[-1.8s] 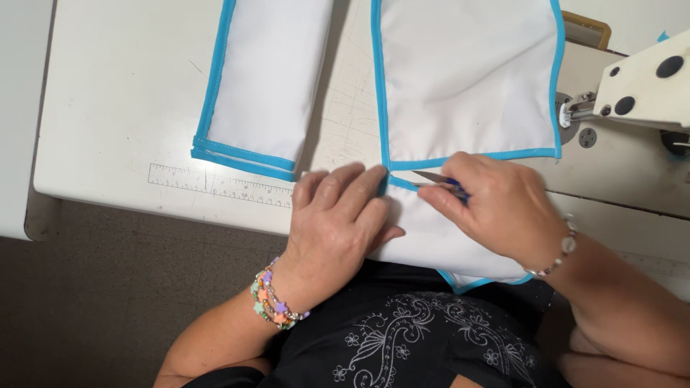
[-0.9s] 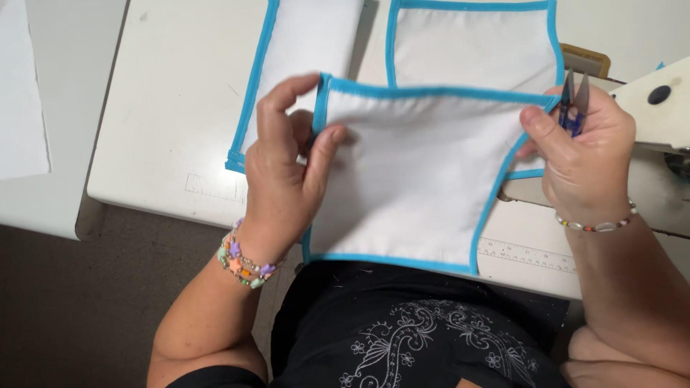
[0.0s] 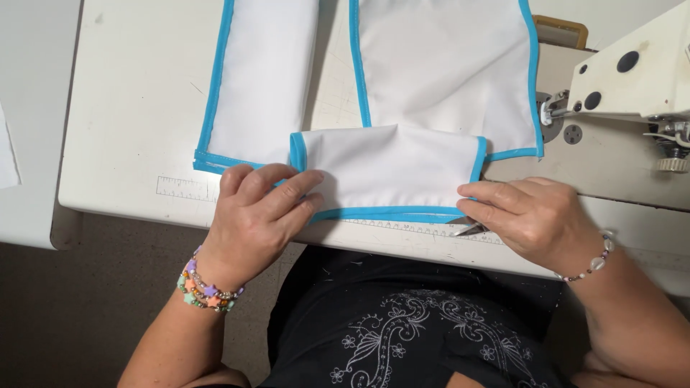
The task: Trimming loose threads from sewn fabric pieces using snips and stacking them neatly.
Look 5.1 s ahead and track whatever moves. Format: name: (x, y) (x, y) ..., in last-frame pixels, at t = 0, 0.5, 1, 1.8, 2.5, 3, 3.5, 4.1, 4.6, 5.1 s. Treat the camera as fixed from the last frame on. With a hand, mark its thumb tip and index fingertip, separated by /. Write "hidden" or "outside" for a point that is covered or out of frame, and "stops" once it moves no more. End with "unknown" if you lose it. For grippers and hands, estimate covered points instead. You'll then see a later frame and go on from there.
thread snips with blue handle: (472, 226) (475, 250) (482, 226) (508, 113) outside (301, 37) (381, 37) (488, 262) (544, 265) (537, 259)
white fabric square with blue trim: (388, 175) (393, 189) (405, 219) (369, 181) (273, 86) (246, 90) (224, 39) (213, 30) stops
white fabric square with blue trim: (444, 70) (444, 70) (444, 70) (444, 70) (444, 70) (444, 70) (444, 70) (457, 110) (477, 153) (477, 161)
small stack of narrow folded blue-trimmed cloths: (262, 75) (262, 75) (262, 75) (262, 75) (262, 75) (200, 65) (223, 29) (219, 34) stops
left hand: (310, 193)/(319, 201) (328, 253)/(329, 206) (332, 234)/(343, 227) (237, 198)/(243, 189) (224, 143)/(232, 147) (153, 101)/(150, 103) (298, 117)/(272, 58) (443, 242)/(455, 201) (493, 258)/(501, 248) (512, 248)/(487, 248)
right hand: (479, 200)/(462, 203) (472, 229)/(464, 220) (477, 231)/(477, 206) (473, 109)/(476, 92) outside (317, 33)/(329, 32) (372, 40)/(370, 26) (472, 251)/(474, 222) (530, 273)/(545, 254) (528, 270)/(543, 250)

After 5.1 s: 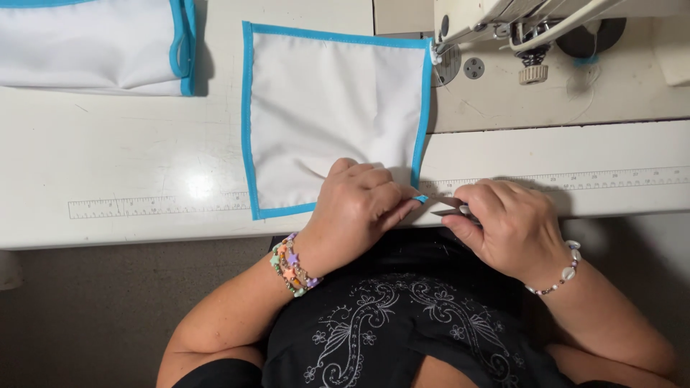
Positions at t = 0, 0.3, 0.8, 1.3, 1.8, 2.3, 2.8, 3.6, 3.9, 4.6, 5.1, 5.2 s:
thread snips with blue handle: (455, 207) (441, 202) (438, 200) (436, 203) (443, 204) (436, 203) (431, 207) (426, 205) (428, 209) (450, 140) (450, 146) (449, 148)
white fabric square with blue trim: (336, 119) (334, 115) (333, 112) (333, 111) (332, 112) (332, 111) (333, 111) (327, 168) (329, 173) (336, 187) (342, 170) (343, 169)
left hand: (419, 200)/(396, 205) (422, 201)/(409, 196) (422, 202)/(409, 197) (420, 205)/(407, 200) (418, 204)/(410, 201) (419, 207)/(412, 200) (421, 210)/(415, 200) (387, 192)/(393, 166) (389, 210)/(398, 168) (386, 156)/(400, 129) (427, 118)/(415, 115) (424, 107)/(408, 117)
right hand: (445, 219)/(462, 196) (433, 214)/(442, 194) (429, 211)/(442, 192) (430, 207)/(438, 205) (437, 215)/(447, 197) (427, 212)/(446, 200) (424, 216)/(439, 204) (413, 207)/(417, 180) (410, 208)/(416, 183) (428, 151)/(449, 128) (420, 147)/(455, 130) (419, 149)/(453, 129)

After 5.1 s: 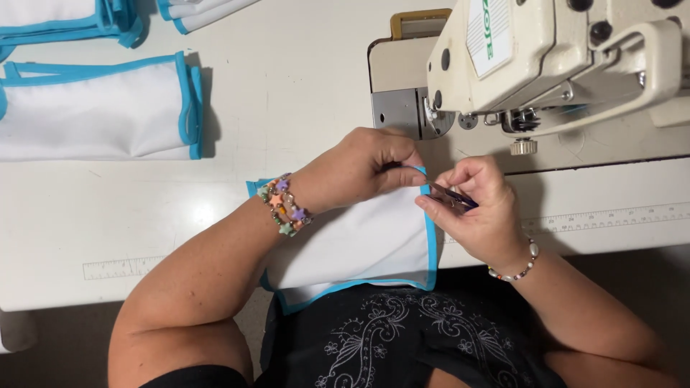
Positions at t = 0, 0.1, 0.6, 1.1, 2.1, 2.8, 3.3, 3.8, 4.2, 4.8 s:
thread snips with blue handle: (452, 196) (451, 197) (453, 197) (442, 158) (458, 167) (485, 155) (470, 216) (466, 238) (463, 253) (455, 259)
white fabric square with blue trim: (350, 232) (351, 231) (347, 229) (346, 222) (354, 227) (339, 233) (334, 200) (349, 216) (355, 216) (351, 222)
left hand: (429, 179)/(417, 173) (425, 169)/(410, 174) (417, 164)/(392, 172) (408, 131)/(392, 141) (303, 75)/(304, 55) (285, 166)/(285, 156) (258, 191)/(261, 184) (286, 254)/(274, 260) (295, 258)/(273, 238) (288, 238)/(289, 224)
right hand: (423, 197)/(456, 181) (422, 198)/(454, 180) (425, 198)/(451, 182) (453, 154)/(446, 166) (440, 181)/(452, 167) (456, 159)/(474, 151) (440, 219)/(461, 193) (447, 237)/(459, 226) (458, 238)/(456, 239) (438, 264)/(445, 251)

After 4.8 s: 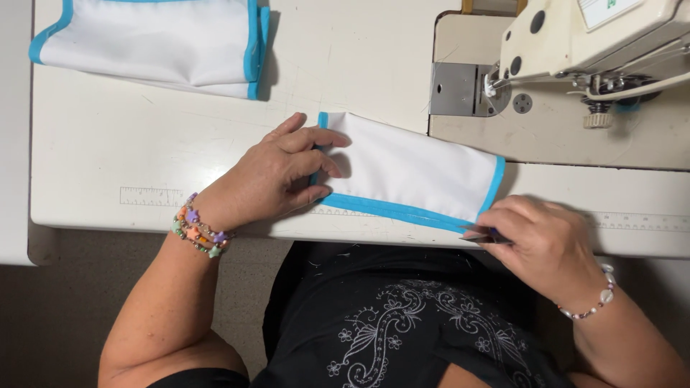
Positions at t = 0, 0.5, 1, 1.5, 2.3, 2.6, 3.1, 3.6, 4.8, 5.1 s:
thread snips with blue handle: (487, 235) (495, 176) (474, 185) (501, 175) (608, 139) stops
white fabric square with blue trim: (404, 174) (397, 172) (388, 172) (395, 168) (385, 171) (378, 180) (376, 221) (286, 172) (286, 97) (351, 141)
small stack of narrow folded blue-trimmed cloths: (157, 44) (157, 44) (157, 44) (157, 44) (157, 44) (157, 44) (157, 44) (157, 44) (297, 112) (358, 156)
left hand: (328, 190)/(333, 173) (323, 193)/(335, 172) (317, 193)/(332, 142) (321, 195)/(333, 138) (325, 225)/(331, 140) (332, 261)/(334, 153) (309, 220)/(333, 201) (179, 162)/(197, 147) (203, 89)/(201, 69) (272, 138)/(270, 108)
right hand: (469, 239)/(480, 225) (472, 173)/(479, 165) (443, 219)/(469, 153) (466, 195)/(484, 146) (425, 240)/(432, 162) (427, 261)/(433, 166) (440, 266)/(438, 210) (405, 157)/(408, 144) (371, 91)/(372, 86) (432, 147)/(436, 130)

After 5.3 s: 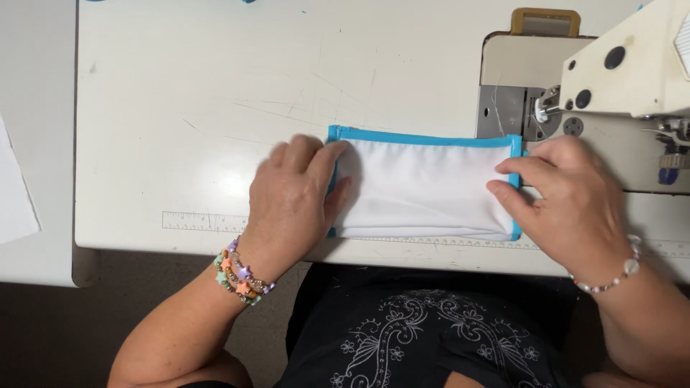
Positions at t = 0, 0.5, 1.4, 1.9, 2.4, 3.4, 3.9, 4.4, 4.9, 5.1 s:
white fabric square with blue trim: (425, 183) (428, 179) (421, 184) (421, 184) (420, 177) (418, 121) (416, 184) (417, 169) (418, 237) (422, 244)
small stack of narrow folded blue-trimmed cloths: (425, 194) (426, 190) (421, 194) (421, 194) (422, 185) (422, 127) (420, 189) (424, 167) (421, 238) (428, 245)
stack of wide folded blue-trimmed cloths: hidden hidden hidden hidden hidden outside (398, 50) (400, 55) (400, 103) (404, 105)
left hand: (342, 177)/(341, 146) (437, 219)/(428, 147) (425, 267)/(427, 175) (427, 258)/(428, 166) (424, 246)/(427, 163) (435, 23)/outside (434, 183)/(422, 106) outside outside outside
right hand: (496, 185)/(504, 169) (414, 217)/(432, 161) (511, 233)/(553, 165) (467, 244)/(486, 197) (477, 227)/(476, 217) (466, 177)/(463, 177) (454, 231)/(461, 243) (417, 226)/(422, 132) (418, 262)/(409, 185) (422, 265)/(410, 190)

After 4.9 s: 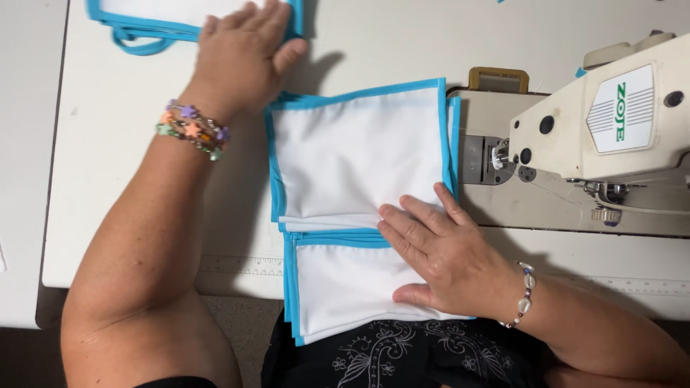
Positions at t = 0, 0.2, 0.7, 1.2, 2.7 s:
small stack of narrow folded blue-trimmed cloths: (375, 288) (379, 297) (385, 300) stops
stack of wide folded blue-trimmed cloths: (363, 157) (364, 163) (377, 170) stops
stack of white cloths with blue trim and loops: (194, 13) (243, 17) (345, 27) (361, 36) (361, 36)
left hand: (302, 45)/(285, 3) (357, 54)/(333, 29) (461, 90)/(437, 32) (423, 210)/(420, 131) (382, 272)/(371, 196)
right hand: (390, 297)/(379, 225) (394, 300)/(380, 229) (378, 291)/(373, 220) (394, 276)/(411, 204) (414, 300)/(426, 228)

